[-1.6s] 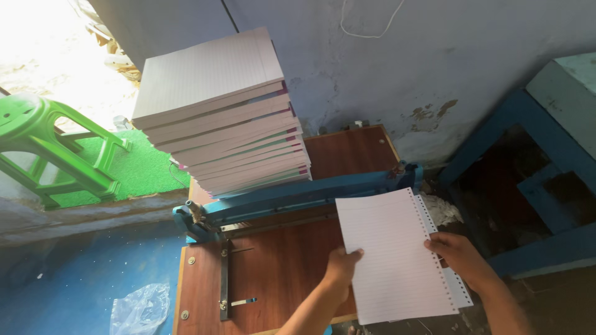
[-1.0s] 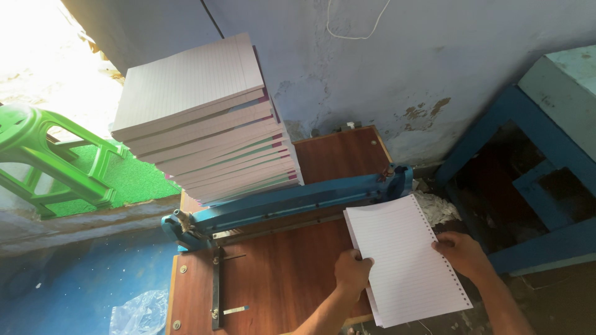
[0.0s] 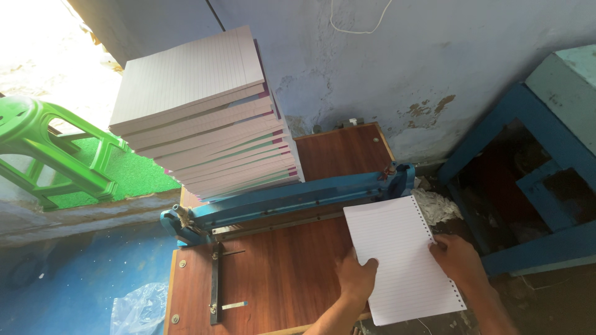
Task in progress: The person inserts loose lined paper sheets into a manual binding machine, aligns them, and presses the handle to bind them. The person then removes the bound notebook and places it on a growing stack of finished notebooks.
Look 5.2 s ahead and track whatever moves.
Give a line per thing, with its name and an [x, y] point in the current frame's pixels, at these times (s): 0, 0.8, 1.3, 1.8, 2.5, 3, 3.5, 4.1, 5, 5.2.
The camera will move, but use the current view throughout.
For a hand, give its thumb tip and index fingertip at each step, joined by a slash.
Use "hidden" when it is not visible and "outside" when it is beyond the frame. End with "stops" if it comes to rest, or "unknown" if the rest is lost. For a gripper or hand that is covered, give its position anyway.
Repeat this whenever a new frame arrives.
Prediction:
bundle of lined paper sheets: [189, 74] [189, 74] [189, 74] [184, 69] [184, 70] [178, 70] [179, 72] [187, 65] [177, 49] [193, 95]
left hand: [376, 260]/[366, 249] [295, 198]/[291, 201] [194, 113]/[190, 104] [198, 96]/[199, 90] [203, 95]/[198, 98] [210, 97]/[194, 94] [191, 73]/[191, 80] [117, 103]/[120, 96] outside [3, 102]/[4, 85]
right hand: [431, 246]/[435, 238] [393, 193]/[396, 185] [272, 117]/[276, 113] [233, 88]/[233, 80] [235, 88]/[237, 83] [226, 73]/[231, 70] [233, 73]/[222, 51] [211, 46]/[211, 39] outside [210, 40]/[220, 28]

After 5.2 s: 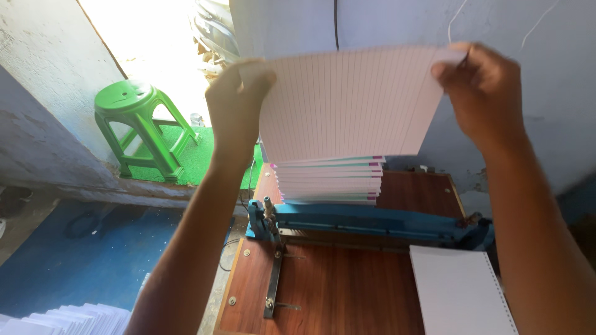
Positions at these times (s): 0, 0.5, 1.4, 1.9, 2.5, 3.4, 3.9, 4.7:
bundle of lined paper sheets: [347, 104] [334, 239] [337, 271] [336, 268] [336, 269] [332, 286] [330, 277] [325, 271]
left hand: [269, 77]/[266, 66] [285, 221]/[285, 215] [290, 261]/[294, 253] [289, 259]/[292, 254] [288, 259]/[292, 258] [287, 299]/[293, 293] [286, 294]/[284, 273] [292, 299]/[291, 299]
right hand: [434, 67]/[436, 60] [398, 225]/[394, 224] [391, 272]/[383, 260] [388, 267]/[379, 263] [398, 270]/[394, 264] [390, 313]/[393, 304] [381, 305]/[384, 297] [374, 296]/[378, 288]

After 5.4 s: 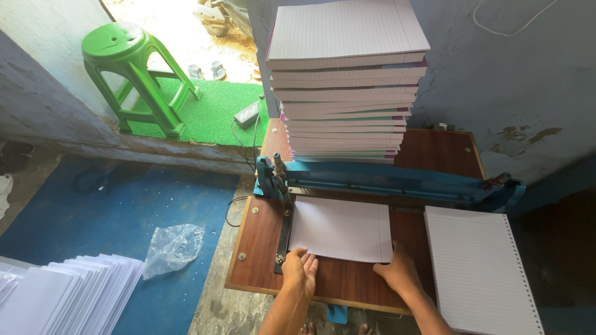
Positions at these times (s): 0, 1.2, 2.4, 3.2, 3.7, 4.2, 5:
bundle of lined paper sheets: [341, 229] [339, 228] [339, 227] [340, 229] [358, 234] [375, 224] [429, 198]
left hand: [303, 249]/[304, 249] [300, 255]/[306, 253] [305, 251]/[310, 251] [303, 259]/[305, 254] [367, 277]/[367, 251] [360, 243]/[372, 230] [402, 190]/[407, 191]
right hand: [375, 265]/[391, 242] [373, 262]/[387, 240] [372, 261]/[388, 240] [386, 255]/[395, 243] [404, 259]/[418, 243] [426, 235]/[428, 219] [467, 215]/[456, 208]

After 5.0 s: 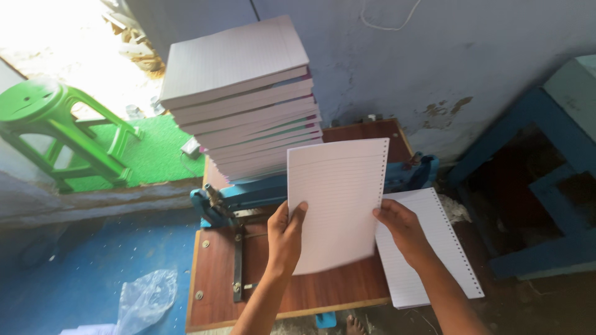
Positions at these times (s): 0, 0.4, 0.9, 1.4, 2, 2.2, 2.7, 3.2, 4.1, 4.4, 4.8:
bundle of lined paper sheets: [335, 205] [384, 231] [420, 251] [424, 245] [427, 246] [428, 246] [419, 244] stops
left hand: [305, 205]/[312, 203] [354, 225]/[356, 224] [393, 240]/[391, 239] [397, 236]/[391, 235] [398, 244]/[386, 225] [398, 246]/[385, 226] [388, 218]/[382, 227] [324, 139]/[319, 129] [254, 89]/[254, 59] [254, 94]/[253, 60] [275, 77]/[254, 49]
right hand: [375, 211]/[370, 206] [424, 232]/[421, 230] [457, 242]/[455, 242] [458, 239]/[462, 235] [461, 239]/[465, 237] [459, 240]/[464, 232] [464, 226]/[475, 218] [409, 159]/[415, 147] [311, 67]/[301, 52] [308, 67]/[304, 61] [299, 49]/[295, 39]

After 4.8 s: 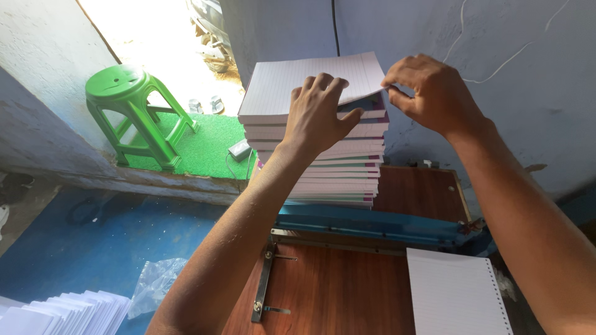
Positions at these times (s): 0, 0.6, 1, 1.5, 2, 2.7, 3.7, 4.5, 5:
bundle of lined sheets with printed cover: [312, 82] [327, 83] [337, 70] [353, 82] [343, 215] [332, 269] [333, 268] [332, 268] [330, 283]
left hand: [357, 113]/[344, 83] [309, 104]/[315, 93] [299, 80]/[296, 70] [259, 68]/[243, 38] [279, 212]/[279, 205] [282, 265]/[281, 256] [281, 260]/[283, 257] [271, 272]/[277, 266] [267, 309]/[283, 291]
right hand: [390, 93]/[388, 83] [393, 92]/[394, 74] [403, 65]/[402, 62] [441, 67]/[443, 68] [401, 214]/[395, 208] [373, 274]/[373, 263] [385, 271]/[382, 263] [387, 288]/[384, 277] [374, 310]/[383, 298]

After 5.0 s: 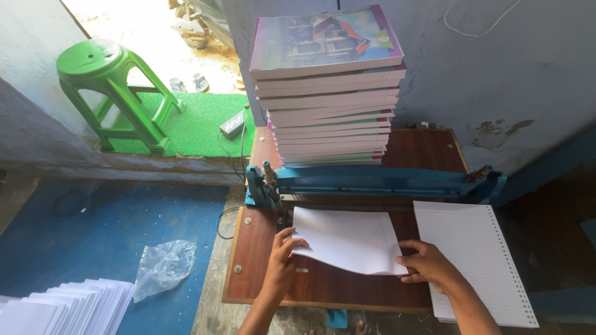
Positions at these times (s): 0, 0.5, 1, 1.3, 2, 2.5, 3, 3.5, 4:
bundle of lined sheets with printed cover: [346, 240] [349, 239] [344, 235] [341, 233] [336, 233] stops
left hand: [292, 266]/[307, 247] [299, 265]/[308, 250] [298, 261]/[296, 238] [302, 260]/[304, 252] [309, 255]/[305, 256] [302, 257]/[305, 255] [300, 259]/[303, 259] stops
right hand: [396, 257]/[401, 247] [398, 255]/[403, 245] [392, 250]/[397, 240] [389, 249]/[395, 236] [382, 246]/[386, 235] [372, 258]/[389, 232] [373, 268]/[385, 231] [376, 265]/[382, 235] [371, 263]/[375, 233]

